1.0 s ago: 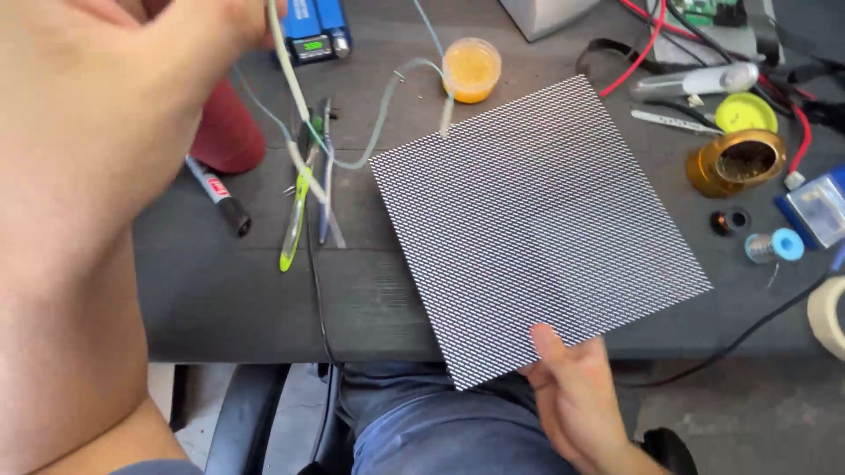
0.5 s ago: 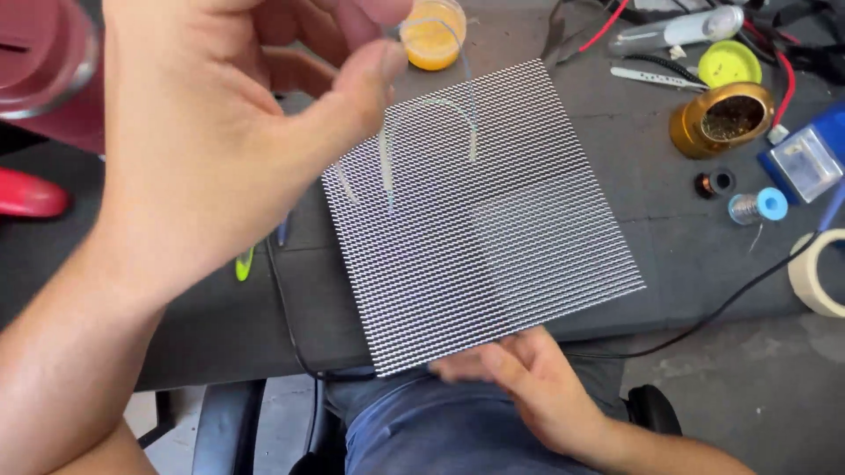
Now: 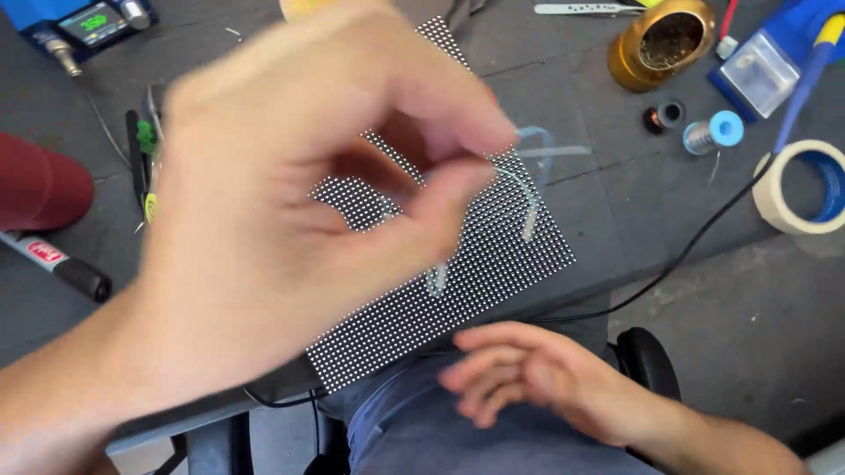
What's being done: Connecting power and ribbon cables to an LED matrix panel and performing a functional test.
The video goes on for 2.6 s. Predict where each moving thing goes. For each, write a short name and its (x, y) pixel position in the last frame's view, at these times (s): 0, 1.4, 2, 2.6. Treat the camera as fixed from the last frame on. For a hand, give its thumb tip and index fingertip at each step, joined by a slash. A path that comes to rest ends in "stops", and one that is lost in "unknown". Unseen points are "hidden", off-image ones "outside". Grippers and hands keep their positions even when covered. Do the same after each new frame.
thin light-blue wire with white probe ends: (526, 172) (586, 152) (604, 153) (583, 196)
left hand: (400, 185)/(380, 187) (487, 73)/(492, 57) (442, 180)/(470, 175) (468, 155)/(467, 178)
right hand: (532, 368)/(454, 341) (742, 248)/(750, 201) (717, 236)/(702, 212) (755, 250)/(746, 233)

